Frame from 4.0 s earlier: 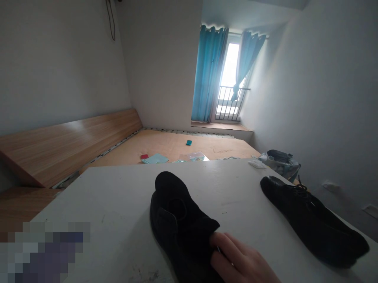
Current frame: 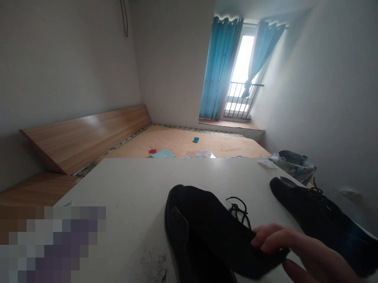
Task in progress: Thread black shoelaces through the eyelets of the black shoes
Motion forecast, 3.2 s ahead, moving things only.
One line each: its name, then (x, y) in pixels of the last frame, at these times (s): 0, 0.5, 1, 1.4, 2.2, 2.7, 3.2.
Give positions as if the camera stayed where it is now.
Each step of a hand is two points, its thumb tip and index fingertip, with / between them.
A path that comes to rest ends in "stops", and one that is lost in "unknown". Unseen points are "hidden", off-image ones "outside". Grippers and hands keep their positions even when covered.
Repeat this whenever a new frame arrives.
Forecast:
black leather shoe: (190, 245) (190, 245) (195, 246) (202, 248) (203, 253) stops
black insole: hidden (222, 251) (227, 215) (217, 231) (213, 217) (222, 219) (234, 212)

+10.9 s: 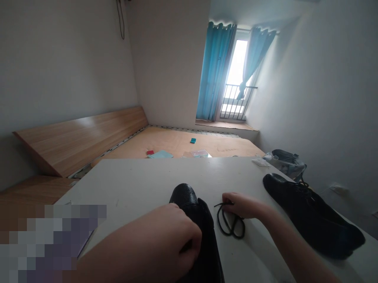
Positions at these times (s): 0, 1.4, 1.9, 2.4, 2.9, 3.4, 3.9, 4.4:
black shoelace: (230, 220) (193, 189) (207, 200) (200, 187) (185, 168) (182, 167) (186, 151) (189, 178)
right hand: (224, 209)/(227, 207) (233, 132)/(233, 141) (214, 133)/(213, 140) (206, 143)/(206, 143) (193, 160)/(194, 168) (198, 146)/(197, 157) (222, 145)/(229, 155) (193, 157)/(191, 165)

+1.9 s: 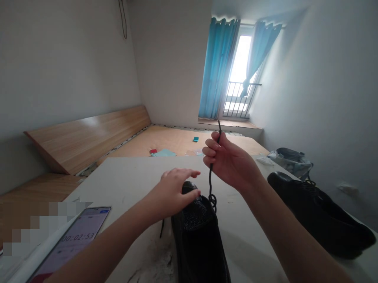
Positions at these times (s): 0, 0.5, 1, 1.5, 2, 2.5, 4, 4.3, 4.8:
black shoelace: (212, 197) (205, 184) (190, 164) (188, 164) (191, 148) (195, 174) (179, 172) (188, 178) (168, 190)
left hand: (199, 190)/(200, 176) (211, 186)/(210, 190) (182, 164)/(184, 163) (188, 159)/(192, 160) (167, 146)/(172, 147) (183, 164)/(191, 157) (91, 123)/(87, 113) (154, 139)/(160, 131) (182, 165)/(182, 164)
right hand: (219, 130)/(218, 137) (211, 140)/(210, 141) (197, 157)/(198, 166) (203, 143)/(201, 154) (226, 143)/(233, 153) (197, 155)/(196, 162) (260, 143)/(256, 142) (235, 142)/(233, 139) (191, 163)/(192, 170)

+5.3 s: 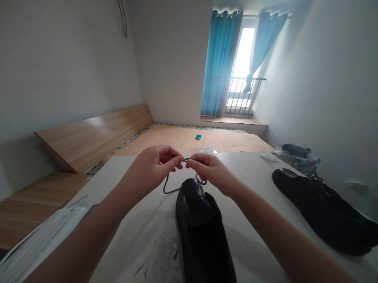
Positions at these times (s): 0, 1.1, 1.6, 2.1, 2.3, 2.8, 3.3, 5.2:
black leather shoe: (203, 232) (203, 232) (203, 232) (203, 232) (203, 232) (205, 235) (205, 235) (207, 239)
black shoelace: (170, 189) (154, 215) (155, 216) (202, 182) (209, 185) (218, 206) (218, 205) (220, 198)
left hand: (185, 158)/(183, 163) (178, 198)/(175, 204) (178, 202)/(175, 208) (195, 176)/(194, 189) (191, 172)/(197, 167) (205, 194)/(202, 201) (205, 199)/(203, 198) (219, 185)/(217, 197)
right hand: (186, 160)/(186, 168) (193, 199)/(191, 201) (190, 203)/(192, 205) (194, 172)/(200, 176) (207, 173)/(211, 182) (216, 200)/(218, 203) (216, 200)/(217, 203) unknown

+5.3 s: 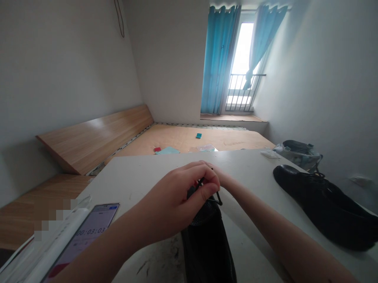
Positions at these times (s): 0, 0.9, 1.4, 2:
black shoelace: (218, 197) (214, 192) (204, 176) (197, 171)
left hand: (215, 182)/(215, 194) (209, 177)/(208, 187) (195, 160)/(198, 166) (185, 152)/(187, 129)
right hand: (192, 174)/(193, 177) (188, 176)/(182, 172) (213, 151)/(188, 172) (191, 150)/(180, 159)

